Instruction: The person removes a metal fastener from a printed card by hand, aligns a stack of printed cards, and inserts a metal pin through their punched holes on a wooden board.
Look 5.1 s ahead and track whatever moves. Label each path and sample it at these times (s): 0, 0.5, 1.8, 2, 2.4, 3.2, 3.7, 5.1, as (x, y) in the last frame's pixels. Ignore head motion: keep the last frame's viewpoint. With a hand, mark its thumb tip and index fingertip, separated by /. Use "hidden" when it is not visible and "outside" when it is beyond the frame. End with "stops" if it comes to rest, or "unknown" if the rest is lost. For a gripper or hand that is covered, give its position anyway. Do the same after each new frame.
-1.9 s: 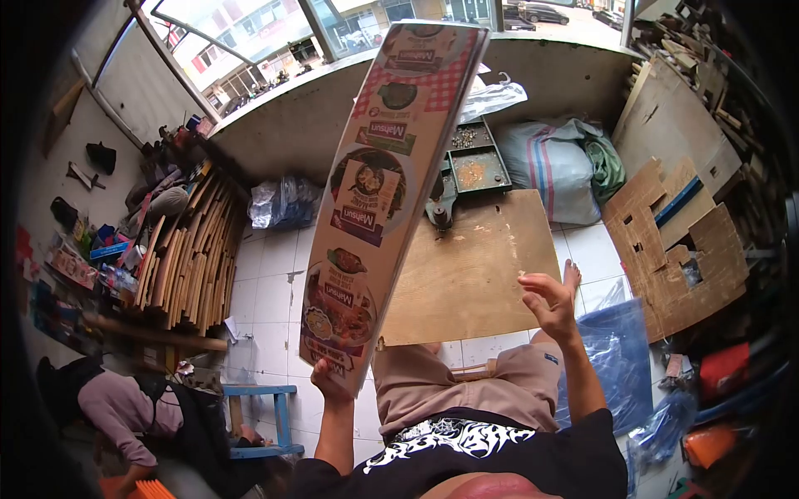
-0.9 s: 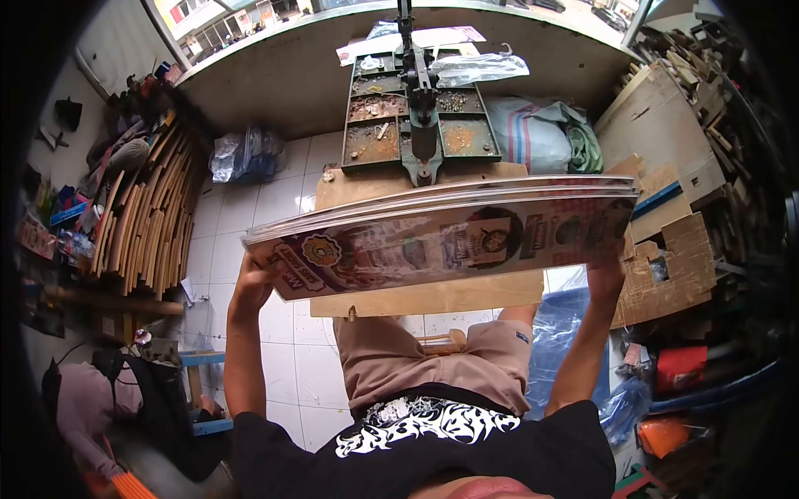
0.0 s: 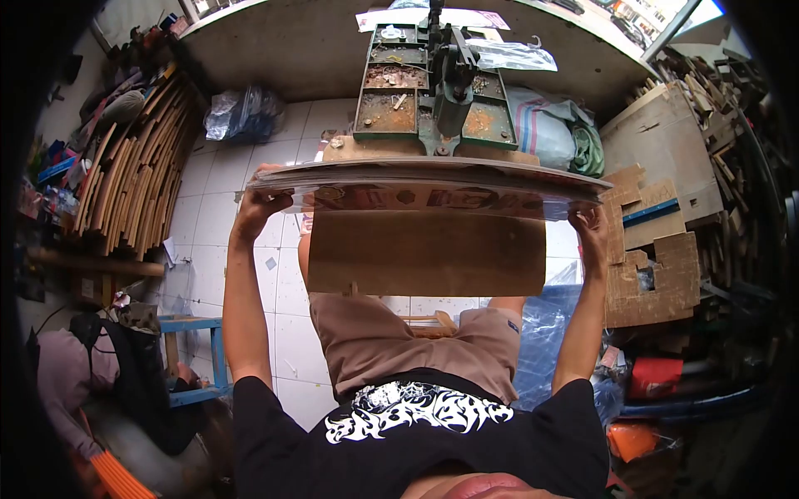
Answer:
stack of long printed cards: (431, 190) (427, 192) (389, 172) (392, 180) (410, 186) (450, 199) (468, 188) (418, 186)
left hand: (288, 202)/(282, 174) (295, 201)/(283, 164) (262, 177)/(263, 151) (260, 178)/(270, 158) (266, 173)/(282, 172) (274, 185)/(281, 177) (265, 181)/(276, 167) (261, 167)/(281, 178)
right hand: (572, 215)/(579, 199) (590, 203)/(588, 180) (608, 185)/(590, 175) (610, 191)/(593, 180) (597, 190)/(595, 178) (586, 203)/(591, 191) (616, 200)/(587, 191) (598, 195)/(588, 191)

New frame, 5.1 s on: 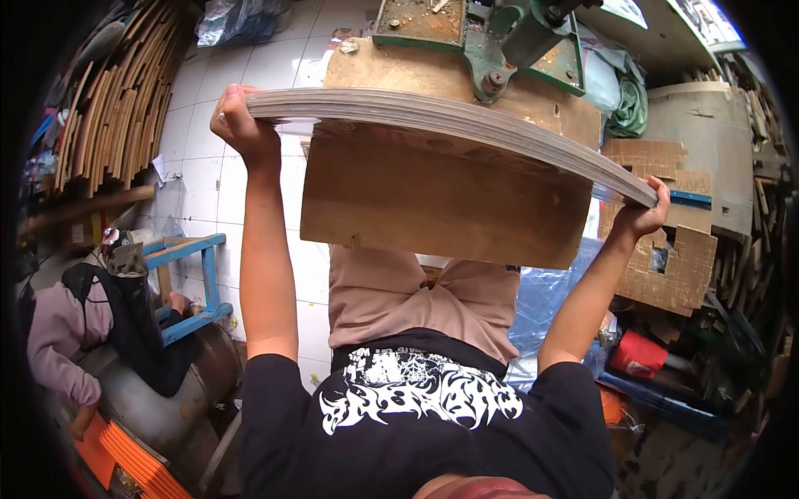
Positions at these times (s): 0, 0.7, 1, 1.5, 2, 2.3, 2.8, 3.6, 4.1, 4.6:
stack of long printed cards: (462, 125) (447, 124) (442, 122) (426, 118) (417, 121) (423, 123) (480, 140) (454, 262) (430, 261) (425, 256)
left hand: (230, 91)/(262, 100) (231, 94)/(261, 103) (225, 95)/(259, 102) (193, 127)/(259, 102) (203, 131)/(254, 97) (214, 113)/(255, 100) (215, 73)/(237, 92) (395, 178)/(371, 158) (376, 174)/(364, 146) (377, 171)/(360, 146)
right hand: (663, 189)/(653, 179) (665, 192)/(656, 184) (664, 192)/(654, 183) (665, 192)/(654, 182) (666, 194)/(657, 183) (664, 194)/(655, 186) (687, 207)/(663, 199) (583, 317)/(565, 313) (621, 299)/(622, 296) outside

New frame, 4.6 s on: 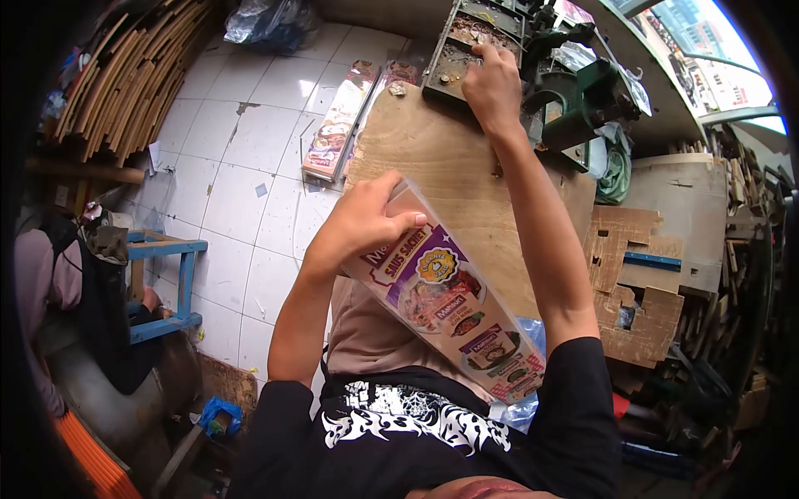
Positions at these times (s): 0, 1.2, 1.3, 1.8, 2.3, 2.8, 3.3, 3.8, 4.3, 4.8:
left hand: (419, 217)/(402, 190) (435, 228)/(413, 202) (434, 228)/(414, 200) (432, 225)/(415, 193) (434, 214)/(436, 175) (429, 189)/(425, 183) (428, 182)/(419, 189) (430, 185)/(426, 193) stops
right hand: (477, 63)/(480, 51) (464, 185)/(462, 185) (451, 187)/(455, 181) (435, 190)/(440, 186) (442, 184)/(449, 183) (442, 184)/(446, 183) (442, 188)/(445, 185) (452, 183)/(455, 184) (467, 196)/(466, 184) (457, 194)/(458, 184)

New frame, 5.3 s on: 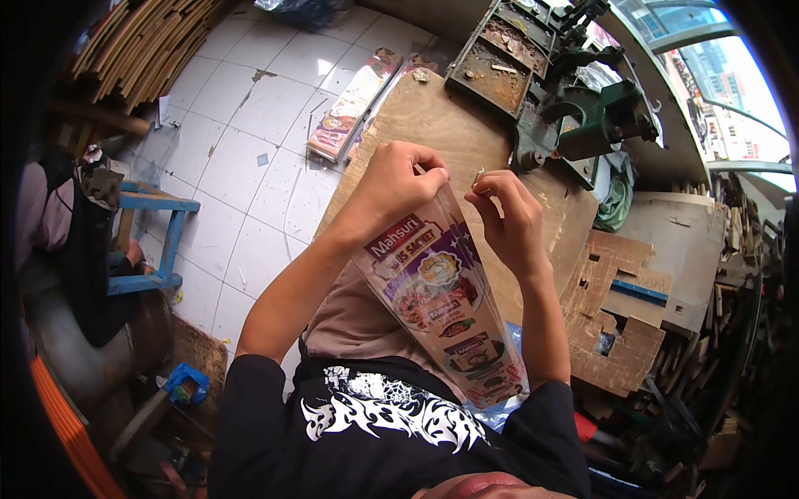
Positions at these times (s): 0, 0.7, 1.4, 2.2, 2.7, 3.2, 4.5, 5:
thin bent metal pin: (478, 177) (469, 190) (474, 189) (443, 111) (485, 134) (458, 181) (454, 182) (453, 175)
right hand: (473, 192)/(482, 186) (463, 196)/(475, 185) (467, 201)/(475, 180) (459, 127)/(463, 121) (480, 142)/(477, 144) (468, 194)/(470, 189) (466, 190)/(468, 188) (466, 180)/(465, 172)

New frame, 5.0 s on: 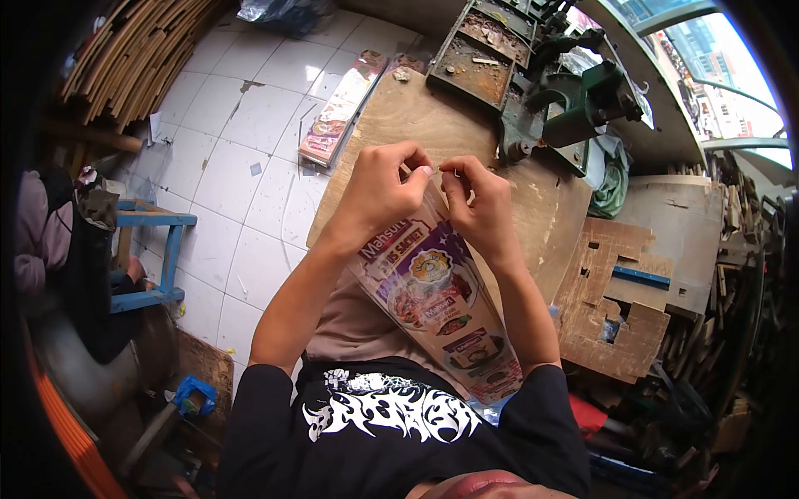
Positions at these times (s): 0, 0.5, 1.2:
right hand: (450, 176)/(448, 168) (447, 179)/(451, 172) (447, 195)/(457, 194)

